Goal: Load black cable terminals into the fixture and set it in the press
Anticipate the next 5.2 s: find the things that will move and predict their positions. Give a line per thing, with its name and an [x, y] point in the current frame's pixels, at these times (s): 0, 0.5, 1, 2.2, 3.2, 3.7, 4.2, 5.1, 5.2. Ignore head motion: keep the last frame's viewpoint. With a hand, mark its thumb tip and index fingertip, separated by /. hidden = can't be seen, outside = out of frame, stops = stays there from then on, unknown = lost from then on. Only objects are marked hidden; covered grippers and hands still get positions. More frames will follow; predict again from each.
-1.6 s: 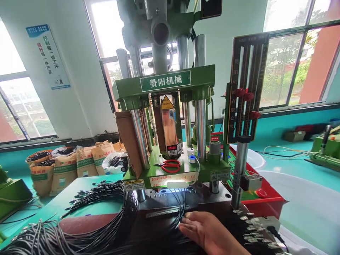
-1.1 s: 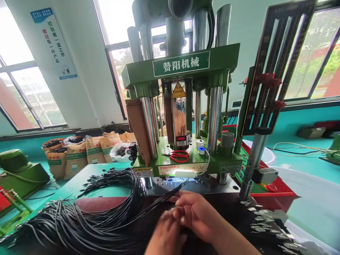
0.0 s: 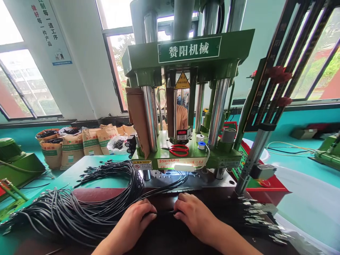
long metal fixture bar: [171, 191] [171, 191] [171, 191] [171, 191] [171, 191] [171, 191] [182, 191] [231, 220] [232, 220]
small bunch of black cables with metal terminals: hidden hidden hidden hidden [237, 238] [211, 230] [200, 226] [220, 233] [220, 233]
left hand: [155, 214]/[158, 217] [157, 217]/[158, 217] [156, 219]/[158, 216] [151, 212]/[154, 208] unknown
right hand: [177, 214]/[176, 215] [173, 211]/[173, 213] [172, 208]/[173, 211] [235, 206]/[225, 204] [249, 229]/[223, 205] [214, 221]/[202, 207] [205, 194]/[200, 191] [242, 223]/[226, 217] [243, 223]/[226, 217]

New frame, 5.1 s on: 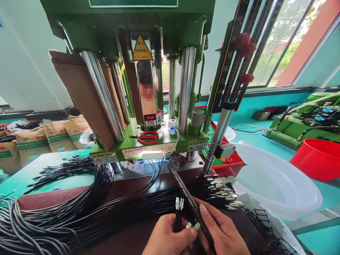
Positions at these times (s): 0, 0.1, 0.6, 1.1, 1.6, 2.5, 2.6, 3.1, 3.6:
long metal fixture bar: [191, 203] [192, 204] [192, 204] [192, 207] [194, 211] [192, 214] [192, 214] [199, 213] [197, 211]
small bunch of black cables with metal terminals: [180, 218] [180, 219] [180, 219] [181, 219] [179, 215] [178, 216] [178, 217] [165, 208] [176, 215]
left hand: [202, 227]/[190, 234] [203, 226]/[191, 234] [204, 228]/[191, 236] [200, 224]/[190, 231] [198, 232]/[188, 228] [199, 233]/[192, 234] [198, 234]/[192, 234] [177, 202]/[176, 207] [192, 214]/[185, 218]
right hand: [199, 206]/[189, 199] [200, 206]/[189, 199] [200, 206]/[189, 199] [200, 209]/[192, 199] [202, 213]/[190, 207] [201, 217]/[189, 207] [200, 218]/[188, 207] [206, 214]/[195, 208] [205, 213]/[193, 209]

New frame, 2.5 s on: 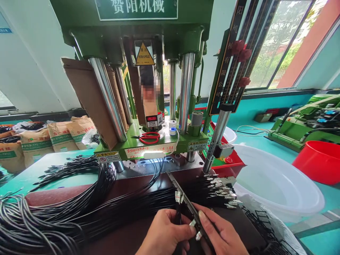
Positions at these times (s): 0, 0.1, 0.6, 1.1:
long metal fixture bar: [191, 209] [191, 210] [198, 208] [196, 207]
small bunch of black cables with metal terminals: [178, 212] [178, 213] [166, 204] [176, 211]
left hand: [198, 228]/[192, 229] [197, 228]/[191, 229] [177, 198]/[176, 203] [191, 210]/[185, 214]

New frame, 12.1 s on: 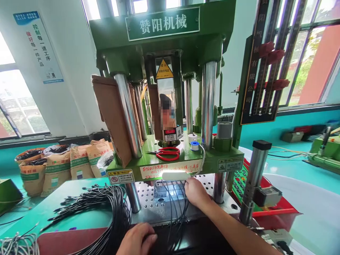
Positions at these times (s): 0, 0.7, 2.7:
right hand: [185, 182]/[184, 182] [173, 187]/[170, 184] unknown

